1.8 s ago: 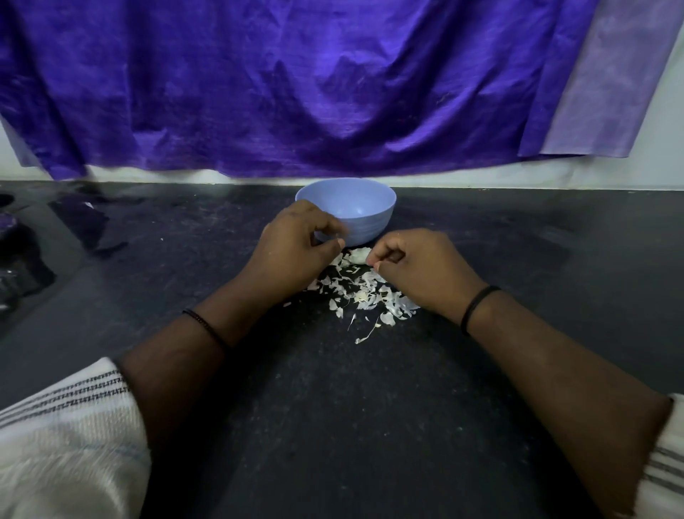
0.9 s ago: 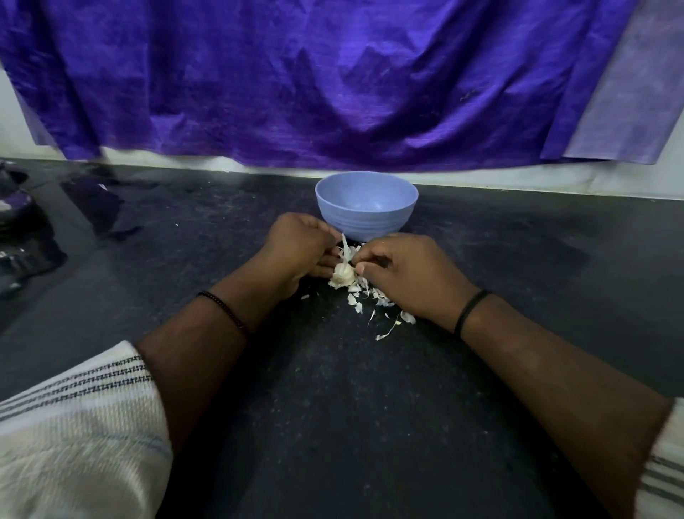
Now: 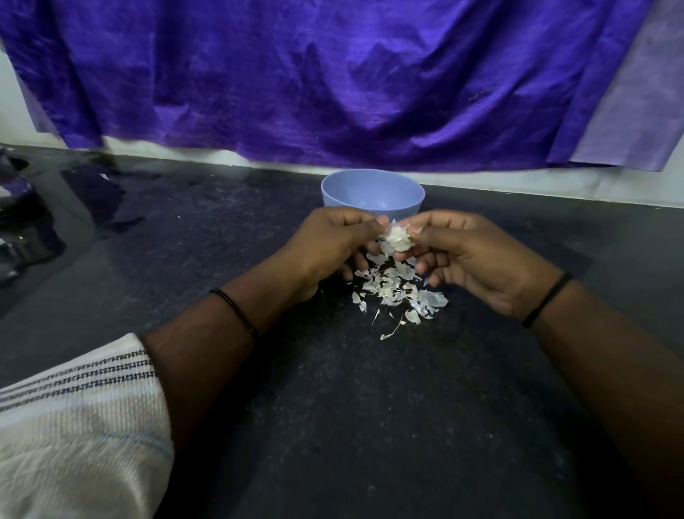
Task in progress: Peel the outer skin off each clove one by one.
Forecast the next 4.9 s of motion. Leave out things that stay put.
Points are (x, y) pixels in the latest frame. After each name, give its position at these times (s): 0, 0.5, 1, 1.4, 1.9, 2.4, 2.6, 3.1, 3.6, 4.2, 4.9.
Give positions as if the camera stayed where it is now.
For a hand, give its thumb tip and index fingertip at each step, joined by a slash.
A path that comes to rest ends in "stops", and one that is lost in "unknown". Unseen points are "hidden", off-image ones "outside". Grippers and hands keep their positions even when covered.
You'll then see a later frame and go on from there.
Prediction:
small garlic bulb with stem: (397, 239) (396, 242) (398, 247) (395, 239) (398, 234) (375, 258) (352, 268) (389, 250) (412, 234) (399, 230) (389, 228)
left hand: (382, 226)/(382, 236) (380, 234)/(382, 234) (382, 230)/(386, 239) (378, 221)/(384, 234) (376, 219)/(383, 231) (363, 244)/(358, 257) (350, 250)/(343, 260) (376, 237)/(378, 244) (393, 218)/(395, 226) (389, 218)/(387, 230) (381, 228)/(396, 228)
right hand: (409, 234)/(397, 233) (403, 247)/(402, 237) (405, 236)/(398, 240) (399, 221)/(401, 241) (425, 218)/(412, 224) (403, 250)/(404, 246) (400, 258)/(399, 253) (390, 240)/(384, 254) (406, 219)/(393, 229) (396, 226)/(394, 228) (406, 222)/(396, 221)

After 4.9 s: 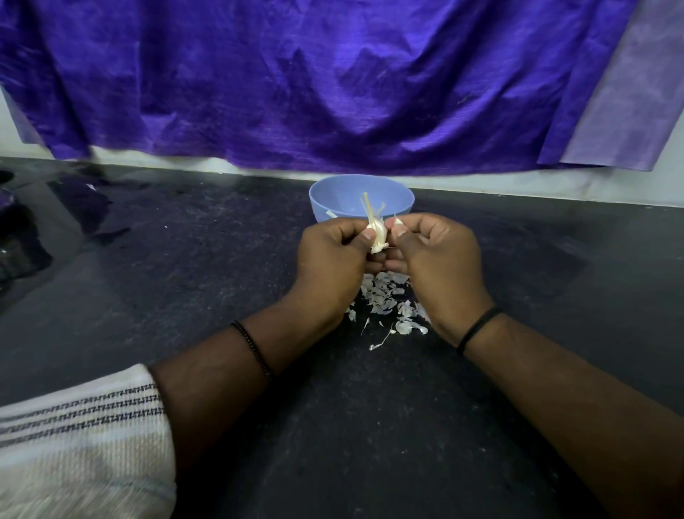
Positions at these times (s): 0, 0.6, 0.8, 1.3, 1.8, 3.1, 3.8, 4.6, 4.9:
small garlic bulb with stem: (377, 234) (384, 230) (386, 237) (383, 255) (383, 244) (397, 231) (373, 224) (340, 244) (346, 233)
left hand: (369, 235)/(385, 235) (370, 238)/(383, 243) (370, 239)/(374, 243) (377, 248)/(367, 255) (367, 230)/(373, 242) (385, 209)/(375, 229) (356, 193)/(364, 248) (350, 256)/(339, 264) (358, 243)/(341, 258)
right hand: (394, 228)/(384, 227) (385, 228)/(379, 236) (391, 226)/(383, 232) (381, 260)/(384, 258) (386, 232)/(377, 243) (388, 219)/(393, 236) (375, 223)/(364, 227) (382, 257)/(367, 256) (377, 259)/(390, 262)

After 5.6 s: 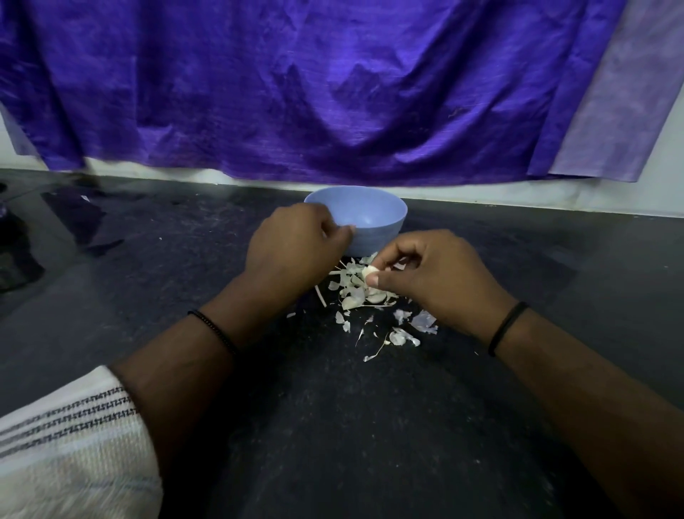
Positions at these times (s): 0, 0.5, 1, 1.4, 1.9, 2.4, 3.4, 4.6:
garlic clove: (371, 273) (377, 245) (383, 248) (386, 245) (382, 256) (384, 250) (384, 248) (392, 232)
left hand: (352, 223)/(331, 240) (371, 238)/(374, 254) (373, 245)/(369, 264) (369, 259)/(373, 265) (377, 253)/(374, 258) (373, 250)/(367, 253) (364, 254)/(367, 262) (366, 241)/(372, 248)
right hand: (365, 279)/(373, 274) (381, 253)/(380, 240) (383, 259)/(382, 245) (390, 247)/(386, 241) (383, 254)/(383, 250) (390, 247)/(386, 242) (379, 253)/(377, 239) (394, 237)/(391, 227)

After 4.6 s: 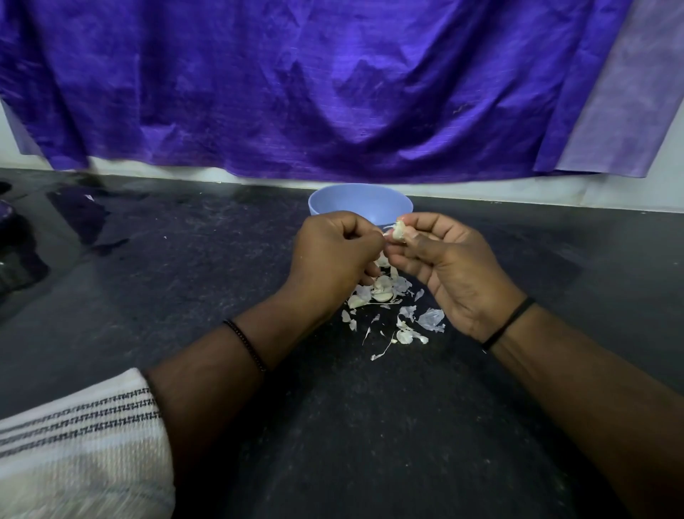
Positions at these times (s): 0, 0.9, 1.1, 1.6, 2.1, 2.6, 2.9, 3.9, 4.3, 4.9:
garlic clove: (399, 230) (389, 242) (401, 238) (395, 253) (386, 253) (390, 235) (397, 235) (390, 240) (386, 252) (378, 258)
left hand: (372, 239)/(378, 246) (380, 244)/(382, 256) (375, 248)/(376, 258) (389, 254)/(387, 253) (378, 252)/(375, 262) (373, 237)/(376, 244) (366, 233)/(366, 249) (383, 246)/(385, 257) (373, 249)/(381, 264) (365, 255)/(369, 273)
right hand: (401, 235)/(398, 225) (394, 250)/(387, 239) (402, 244)/(393, 233) (396, 250)/(397, 257) (389, 247)/(390, 254) (395, 240)/(391, 231) (402, 236)/(395, 225) (399, 238)/(397, 234) (395, 249)/(391, 253) (385, 251)/(380, 263)

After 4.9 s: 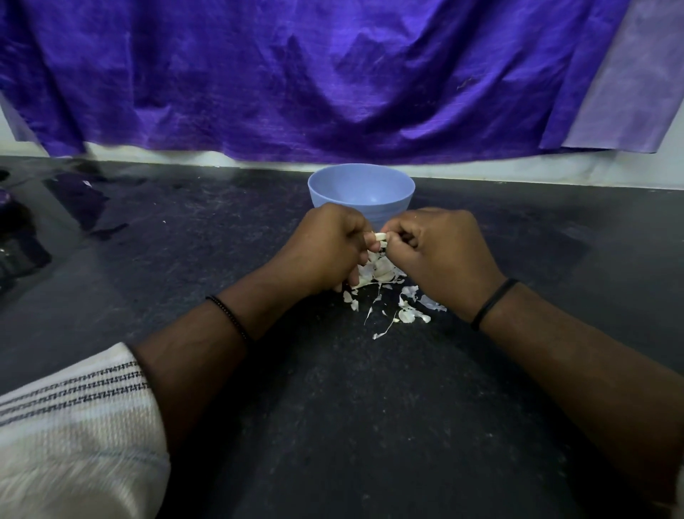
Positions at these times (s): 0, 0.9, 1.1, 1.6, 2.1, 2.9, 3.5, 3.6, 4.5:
garlic clove: (379, 238) (387, 229) (382, 235) (377, 233) (379, 234) (380, 233) (385, 230) (383, 231) (379, 202)
left hand: (367, 235)/(371, 253) (380, 229)/(373, 244) (371, 225)/(367, 250) (360, 227)/(364, 245) (363, 228)/(367, 246) (366, 227)/(364, 243) (380, 220)/(372, 236) (377, 216)/(369, 238) (373, 204)/(382, 216)
right hand: (387, 230)/(381, 243) (397, 225)/(394, 236) (387, 232)/(386, 240) (384, 235)/(386, 247) (389, 236)/(396, 255) (387, 233)/(382, 248) (395, 230)/(389, 236) (395, 231)/(389, 238) (406, 215)/(399, 221)

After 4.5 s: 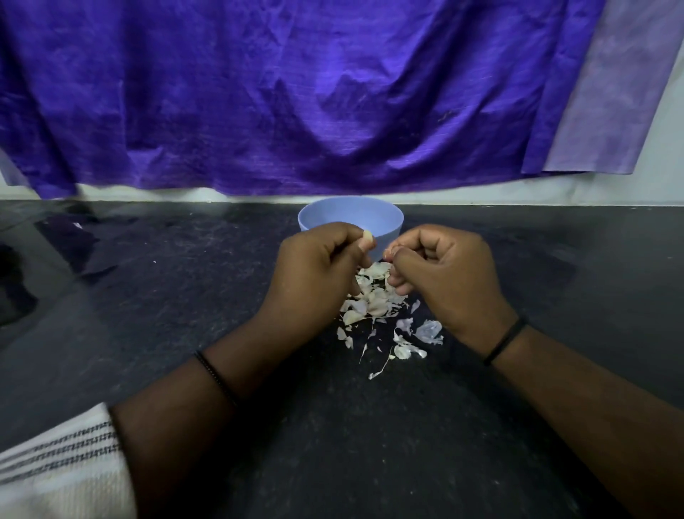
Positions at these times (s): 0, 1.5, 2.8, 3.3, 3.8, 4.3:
garlic clove: (368, 238) (384, 250) (379, 246) (379, 256) (380, 261) (377, 262)
left hand: (362, 239)/(371, 251) (377, 257)/(379, 258) (369, 242)/(374, 255) (373, 246)/(372, 263) stops
right hand: (395, 249)/(388, 256) (392, 246)/(392, 250) (386, 246)/(384, 247) (385, 246)/(381, 247) (377, 256)/(382, 269) (379, 260)/(377, 263)

